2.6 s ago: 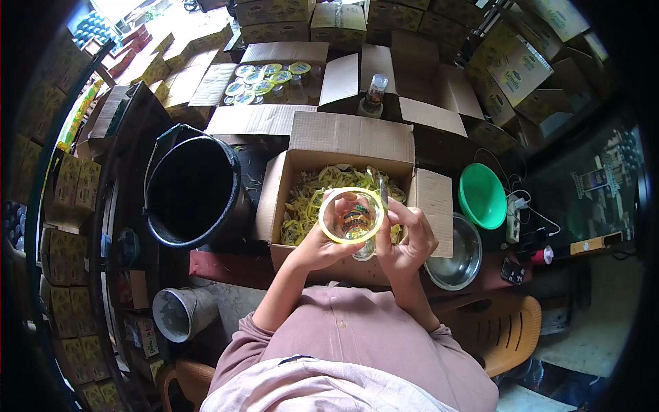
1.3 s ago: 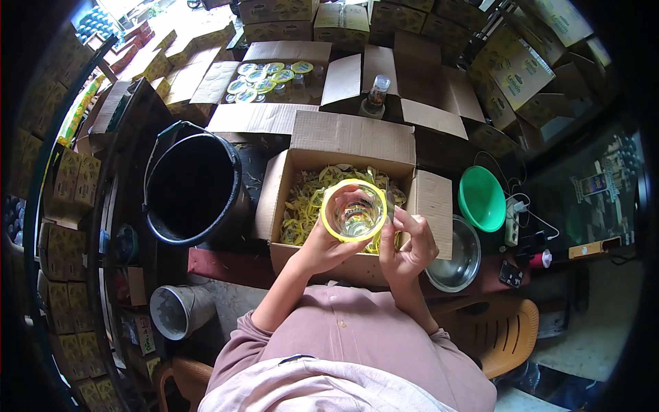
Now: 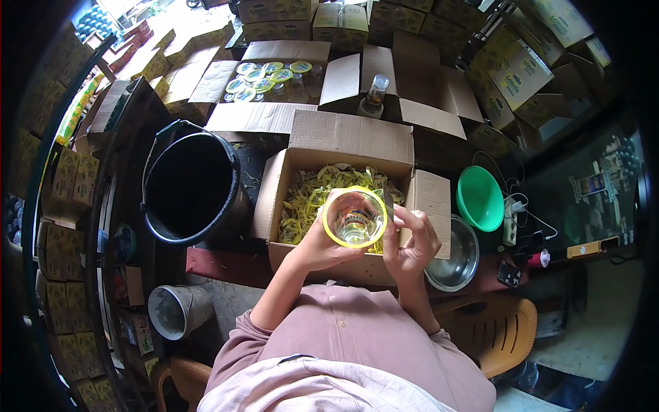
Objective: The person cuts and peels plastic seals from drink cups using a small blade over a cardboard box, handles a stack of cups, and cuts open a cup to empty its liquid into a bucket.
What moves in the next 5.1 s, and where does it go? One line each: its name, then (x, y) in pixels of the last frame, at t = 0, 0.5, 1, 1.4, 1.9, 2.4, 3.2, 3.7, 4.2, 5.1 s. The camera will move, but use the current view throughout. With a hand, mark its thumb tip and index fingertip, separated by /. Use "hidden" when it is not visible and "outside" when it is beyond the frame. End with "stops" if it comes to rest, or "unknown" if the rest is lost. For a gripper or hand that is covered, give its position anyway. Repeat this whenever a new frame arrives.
left hand: (366, 249)/(362, 195) (368, 253)/(367, 202) (365, 233)/(358, 184) (368, 235)/(358, 190) (363, 239)/(357, 191) (359, 247)/(360, 197) (365, 247)/(363, 198) (371, 252)/(362, 196) (369, 239)/(356, 193) (365, 246)/(358, 198)

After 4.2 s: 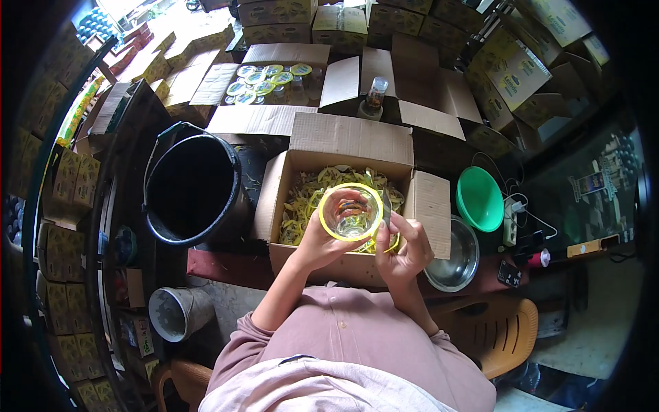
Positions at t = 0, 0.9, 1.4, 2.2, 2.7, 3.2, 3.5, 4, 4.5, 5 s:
left hand: (369, 238)/(356, 193) (365, 245)/(358, 198) (365, 250)/(366, 206) (361, 235)/(353, 192) (367, 236)/(356, 188) (367, 245)/(361, 197) (366, 235)/(358, 190) (369, 236)/(356, 190) (370, 242)/(357, 194) (364, 238)/(353, 189)

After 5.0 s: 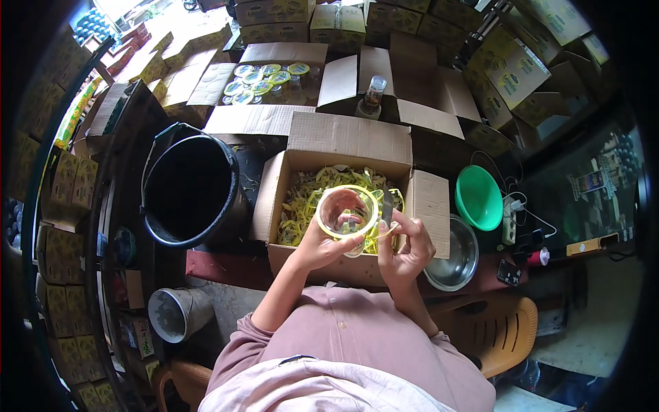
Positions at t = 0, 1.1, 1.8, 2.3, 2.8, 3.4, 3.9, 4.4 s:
clear printed plastic cup with yellow rim: (348, 216) (352, 222) (352, 213) (354, 216) (346, 214) (347, 222) (322, 218) (323, 226)
small metal blade: (387, 207) (386, 208) (382, 210) (387, 202) (378, 203) (392, 195) (376, 217) (412, 232)
left hand: (363, 239)/(351, 190) (363, 247)/(360, 200) (361, 239)/(355, 191) (370, 243)/(360, 197) (359, 240)/(352, 194) (355, 244)/(356, 198) (315, 222)/(333, 185) (306, 235)/(334, 191)
right hand: (383, 226)/(392, 212) (381, 231)/(389, 217) (378, 231)/(386, 219) (384, 223)/(390, 209) (378, 224)/(383, 210) (387, 216)/(396, 200) (383, 225)/(405, 182) (411, 238)/(426, 220)

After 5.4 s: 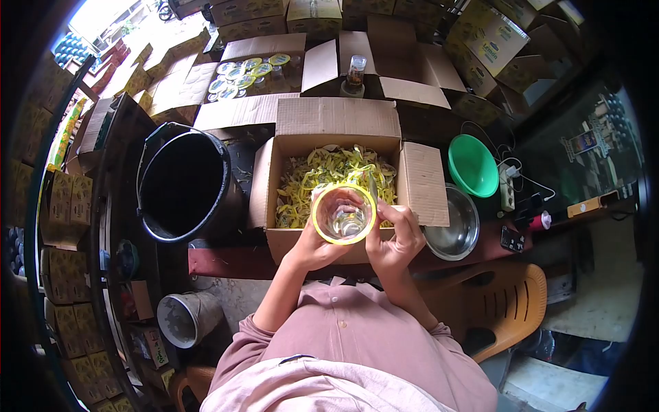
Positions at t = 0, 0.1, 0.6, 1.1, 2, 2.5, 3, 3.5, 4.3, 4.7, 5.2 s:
clear printed plastic cup with yellow rim: (344, 214) (343, 214) (341, 206) (339, 202) (286, 164) (199, 171) (337, 49) (350, 66) hidden hidden hidden
small metal blade: (374, 190) (373, 190) (405, 185) (411, 219) (408, 224) stops
stack of nested plastic cups: (354, 79) (354, 79) (354, 79) (354, 79) (354, 79) (354, 79) (354, 79) (343, 78) (366, 101) (334, 149) (337, 157)
left hand: (360, 240)/(347, 191) (358, 239)/(346, 192) (355, 232)/(339, 183) (352, 222)/(327, 177) (256, 174)/(283, 155) (148, 244)/(160, 218) (189, 192)/(170, 182) (189, 191)/(181, 186) (218, 167)/(214, 163) (279, 169)/(277, 164) (278, 177)/(285, 168)
right hand: (374, 211)/(376, 200) (373, 209)/(377, 199) (398, 202)/(406, 195) (407, 223)/(419, 211) (306, 178)/(313, 152) (218, 178)/(202, 161) (352, 50)/(362, 40) (344, 66)/(351, 55) (431, 98)/(427, 98) (412, 134)/(406, 129) (417, 146)/(412, 141)

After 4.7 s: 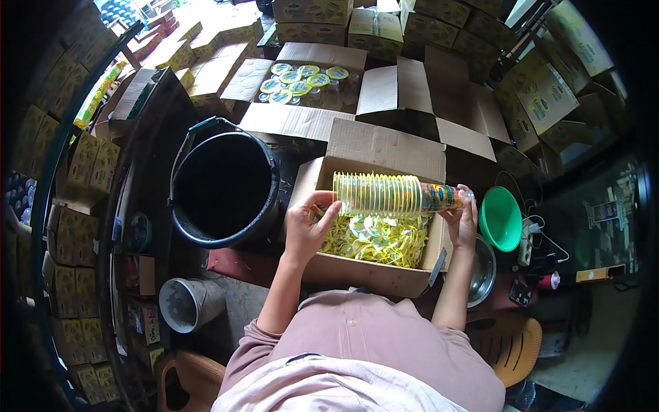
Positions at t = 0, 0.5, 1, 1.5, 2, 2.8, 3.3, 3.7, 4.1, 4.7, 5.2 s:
left hand: (338, 204)/(335, 197) (336, 213)/(347, 208) (344, 218)/(346, 210) (341, 216)/(339, 204) (345, 220)/(354, 216) (361, 217)/(360, 212) (361, 222)/(371, 219) (370, 222)/(372, 218) (373, 221)/(373, 214) (375, 223)/(385, 221) (385, 222)/(383, 220)
right hand: (464, 193)/(458, 185) (466, 206)/(460, 197) (463, 209)/(460, 200) (460, 212)/(457, 202) (459, 211)/(455, 201) (457, 212)/(455, 202) (456, 212)/(453, 203) (455, 213)/(453, 204) (453, 213)/(452, 204) stops

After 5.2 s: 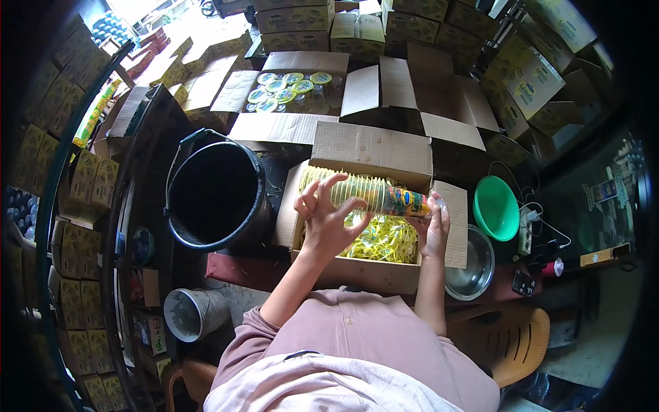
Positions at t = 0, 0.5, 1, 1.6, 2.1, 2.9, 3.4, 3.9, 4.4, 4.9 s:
stack of nested plastic cups: (367, 194) (366, 194) (371, 180) (393, 110) (388, 99) stops
sealed drink cup with yellow lid: (320, 79) (320, 79) (320, 79) (320, 79) (320, 79) (320, 79) (320, 79) (322, 79) (314, 54) (211, 211)
left hand: (363, 215)/(361, 213) (366, 215)/(370, 211) (358, 213)/(365, 191) (203, 196)/(193, 189) (219, 194)/(211, 191) (229, 188)/(220, 186) (230, 190)/(221, 187) (228, 189)/(221, 182) (226, 192)/(220, 190) (216, 217)/(209, 199)
right hand: (433, 200)/(431, 192) (430, 200)/(432, 192) (438, 192)/(432, 190) (397, 94)/(410, 89) (377, 69)/(389, 58) (327, 91)/(331, 82) (335, 90)/(335, 81) (321, 84)/(336, 73) (307, 61)/(322, 46) (204, 221)/(193, 182)

